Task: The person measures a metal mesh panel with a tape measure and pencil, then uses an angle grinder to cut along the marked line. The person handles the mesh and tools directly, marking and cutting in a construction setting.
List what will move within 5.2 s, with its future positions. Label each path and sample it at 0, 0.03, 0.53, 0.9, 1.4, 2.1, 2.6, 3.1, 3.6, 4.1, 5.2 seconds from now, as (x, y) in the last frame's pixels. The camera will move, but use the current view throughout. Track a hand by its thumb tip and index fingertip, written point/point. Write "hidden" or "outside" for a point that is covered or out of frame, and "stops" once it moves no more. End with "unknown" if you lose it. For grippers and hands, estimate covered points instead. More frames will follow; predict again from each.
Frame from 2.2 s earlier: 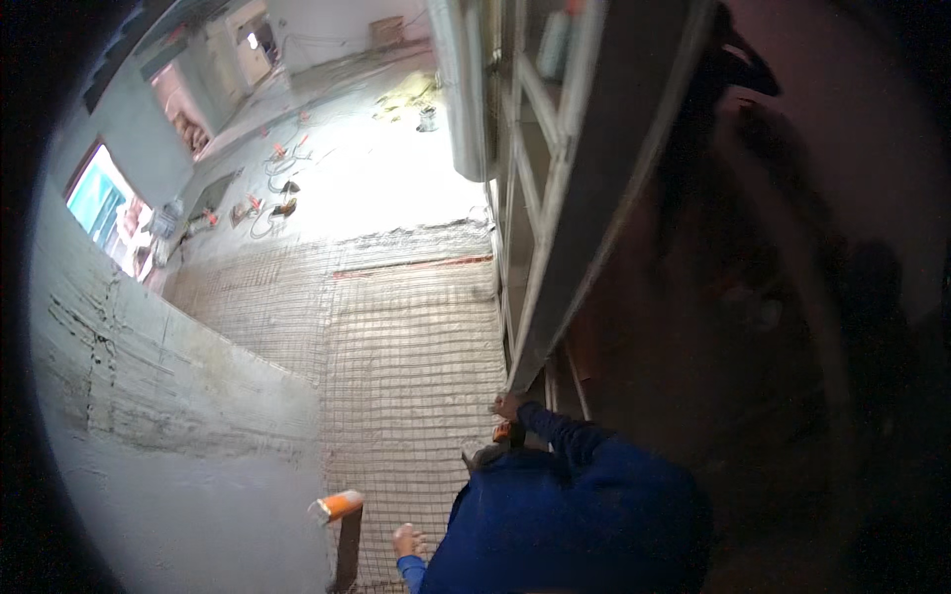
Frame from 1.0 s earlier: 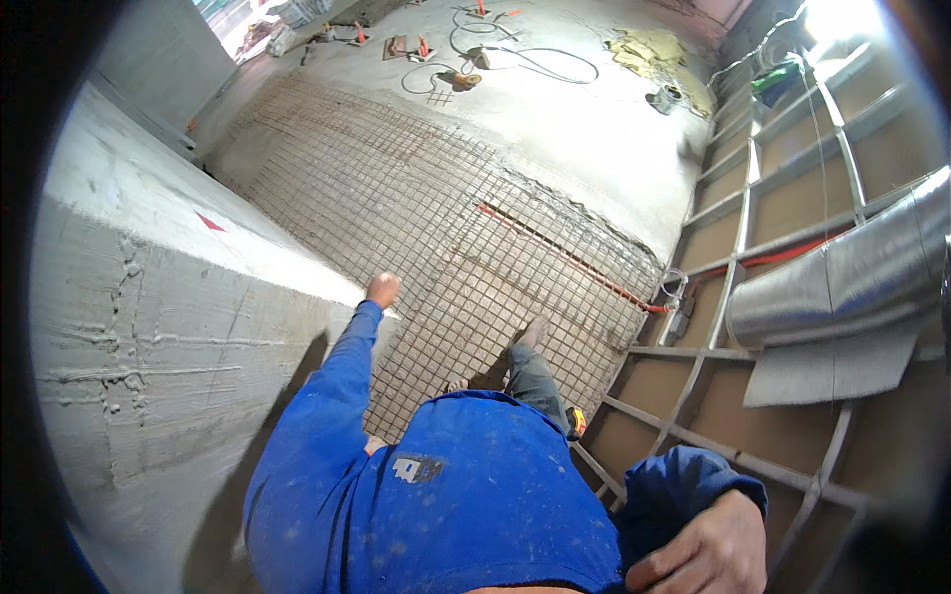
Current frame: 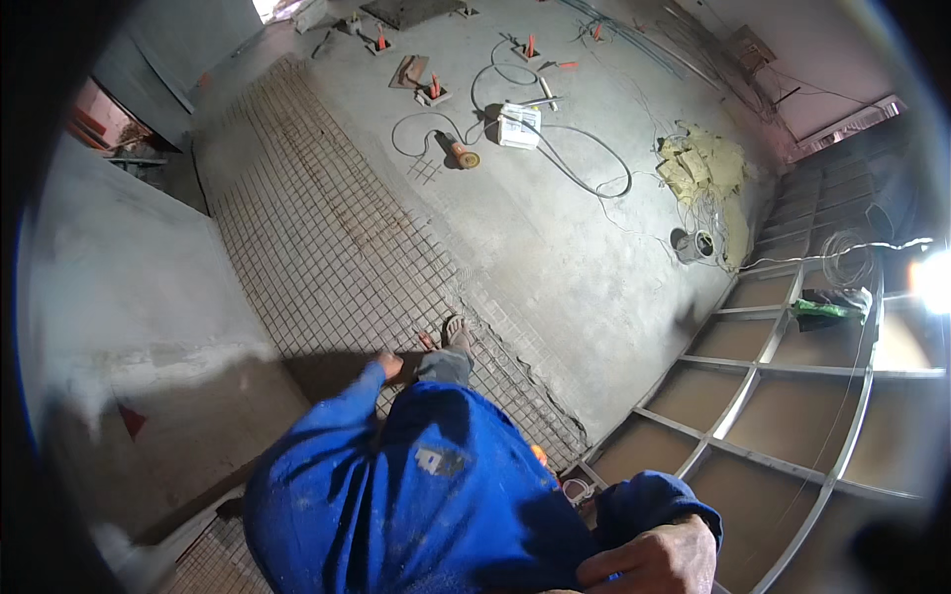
left hand: (398, 368)/(395, 370) (407, 346)/(404, 349) (439, 199)/(435, 204) (443, 305)/(449, 310) (429, 173)/(428, 181) (542, 205)/(547, 212) (481, 192)/(482, 198) (497, 206)/(501, 214) (497, 199)/(500, 207) (459, 147)/(458, 158) (461, 143)/(450, 142)
right hand: outside outside (632, 189)/(631, 185) (596, 143)/(592, 140) (514, 62)/(505, 66) (443, 10)/(441, 19) (456, 46)/(453, 57) (468, 36)/(471, 47) (471, 40)/(470, 50) (513, 100)/(516, 103) (536, 130)/(535, 125)

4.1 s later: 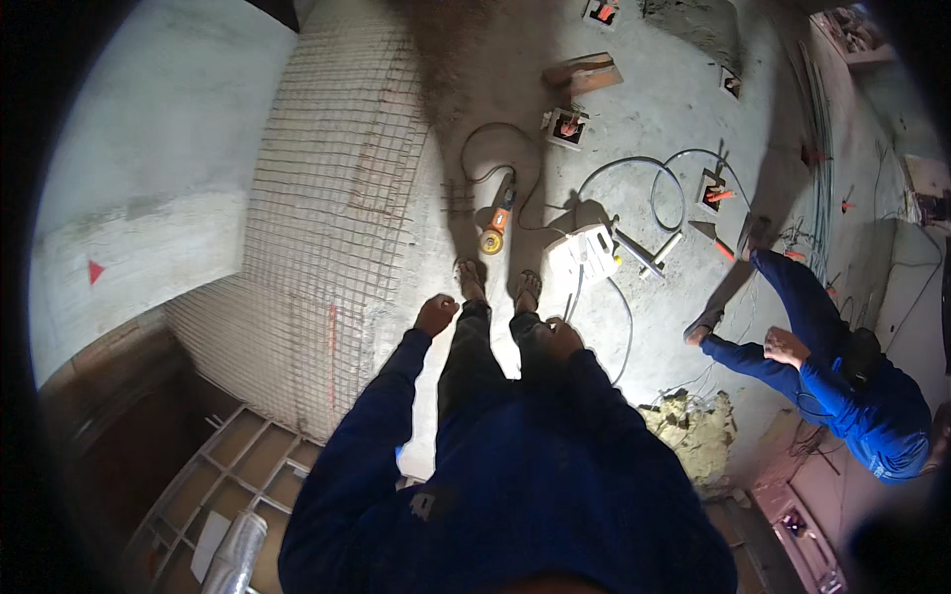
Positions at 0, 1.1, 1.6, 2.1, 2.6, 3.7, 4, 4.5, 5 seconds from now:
orange and black angle grinder: (499, 221) (489, 245) (437, 404) (413, 473) outside outside (203, 593) (116, 446) (98, 396)
white extension socket with cord: hidden hidden hidden hidden hidden (419, 453) (414, 398) (411, 376) (411, 380)
left hand: (457, 304)/(452, 303) (499, 253)/(495, 237) (471, 411)/(476, 383) (441, 491)/(432, 486) (504, 477)/(487, 464) (417, 493)/(416, 491) (444, 472)/(442, 467) (458, 441)/(460, 440) (458, 420)/(458, 414)
right hand: (537, 332)/(547, 323) (533, 349)/(545, 338) (495, 374)/(494, 350) (451, 493)/(446, 480) outside outside outside/(184, 578) (140, 495)/(119, 456) (102, 428)/(102, 404)

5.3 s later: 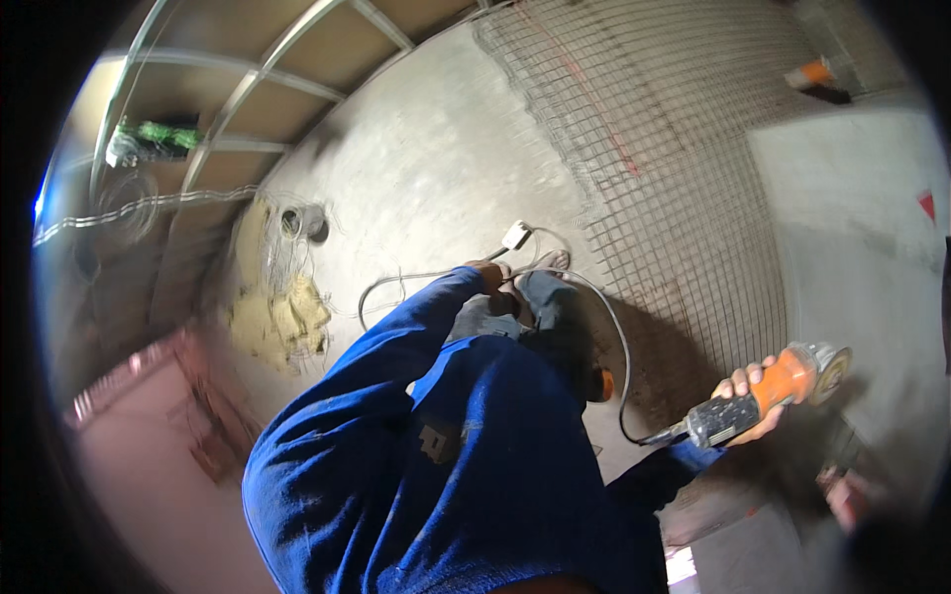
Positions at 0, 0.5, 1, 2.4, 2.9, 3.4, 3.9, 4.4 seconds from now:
orange and black angle grinder: (770, 392) (603, 283) (593, 277) (739, 229) (765, 123) (799, 76) (824, 25) (845, 18)
white extension socket with cord: (516, 235) (517, 233) (523, 235) (457, 88) outside outside hidden hidden
left hand: (488, 289)/(489, 286) (511, 252)/(507, 255) (524, 238)/(525, 246) (421, 104)/(434, 91) outside outside unknown
right hand: (782, 410)/(773, 355) (617, 287)/(592, 278) (606, 282)/(581, 274) (746, 251)/(719, 220) (775, 143)/(745, 113) (810, 86)/(786, 67) (833, 32)/(813, 17) unknown

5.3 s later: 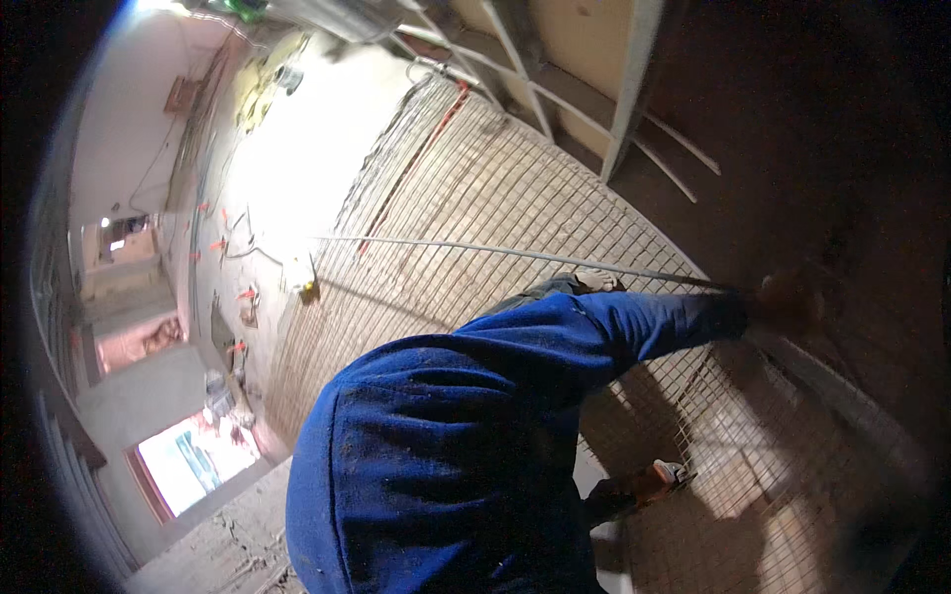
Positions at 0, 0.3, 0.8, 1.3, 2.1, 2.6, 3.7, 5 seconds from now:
orange and black angle grinder: (651, 483) (686, 443) (682, 440) (637, 465) (568, 459) (612, 476) (672, 513) (656, 539)
white extension socket with cord: (795, 297) (772, 279) (816, 274) (769, 289) (712, 304) (712, 304) (712, 304) hidden
left hand: (796, 348)/(798, 334) (781, 289)/(776, 279) (826, 283)/(822, 273) (770, 291)/(770, 287) (673, 323)/(669, 306) (608, 343)/(605, 339) (651, 486)/(663, 472) (680, 507)/(674, 497)
right hand: (659, 473)/(652, 447) (685, 442)/(672, 420) (676, 450)/(666, 427) (624, 484)/(629, 454) (597, 468)/(604, 437) (606, 488)/(616, 456) (663, 534)/(678, 515) (651, 547)/(658, 536)

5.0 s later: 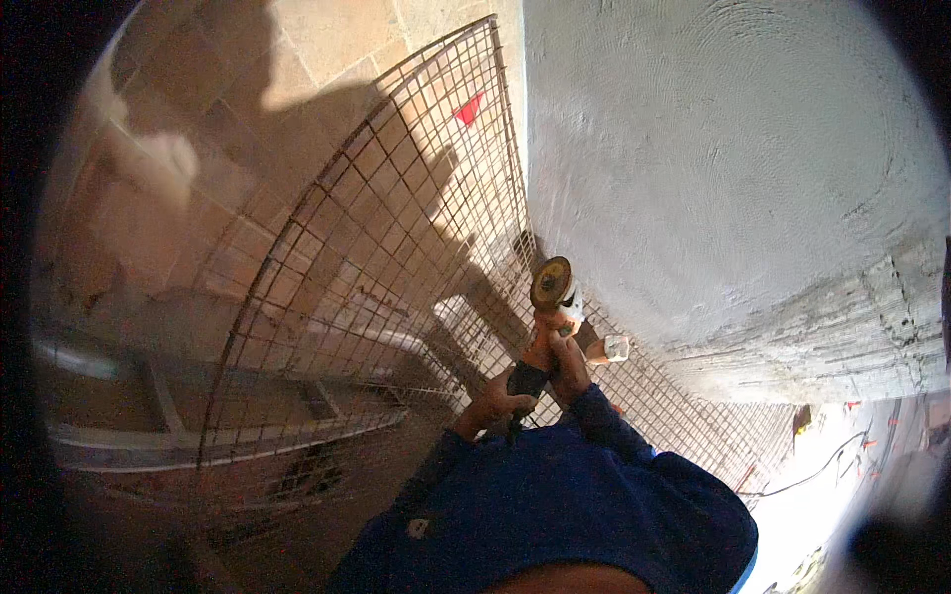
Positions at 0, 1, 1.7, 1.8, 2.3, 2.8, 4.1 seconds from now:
orange and black angle grinder: (545, 330) (556, 355) (550, 365) (548, 364) stops
right hand: (556, 333)/(542, 328) (549, 360)/(545, 351) (542, 368)/(536, 365) stops

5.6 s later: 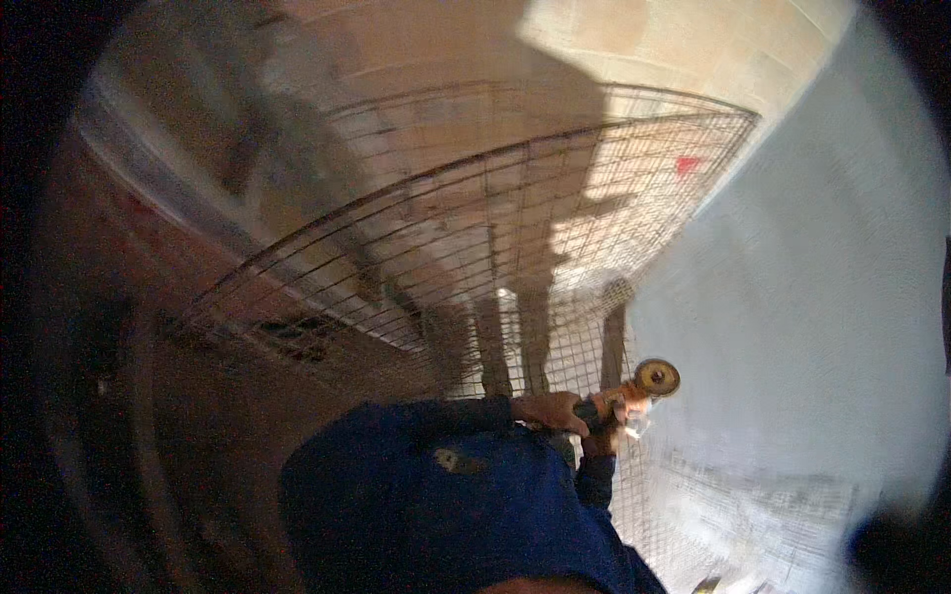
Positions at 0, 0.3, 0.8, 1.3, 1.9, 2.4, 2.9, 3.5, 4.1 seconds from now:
orange and black angle grinder: (624, 399) (612, 392) (616, 404) (604, 430) (575, 395) (562, 394) (576, 396) stops
orange and black tape measure: hidden hidden (624, 507) hidden hidden hidden hidden (599, 525) (651, 501)
left hand: (582, 435)/(578, 416) (581, 434)/(580, 419) (593, 441)/(586, 426) (582, 461)/(571, 452) (570, 417)/(562, 416) (555, 418)/(545, 412) (554, 435)/(543, 426) (498, 447)/(485, 441) (604, 449)/(595, 431)
right hand: (624, 414)/(610, 404) (610, 398)/(599, 394) (608, 406)/(595, 409) (578, 500)/(582, 499) (550, 509)/(564, 507) (560, 510)/(572, 506) (565, 502)/(572, 501) (611, 511)/(602, 512) (652, 497)/(648, 490)

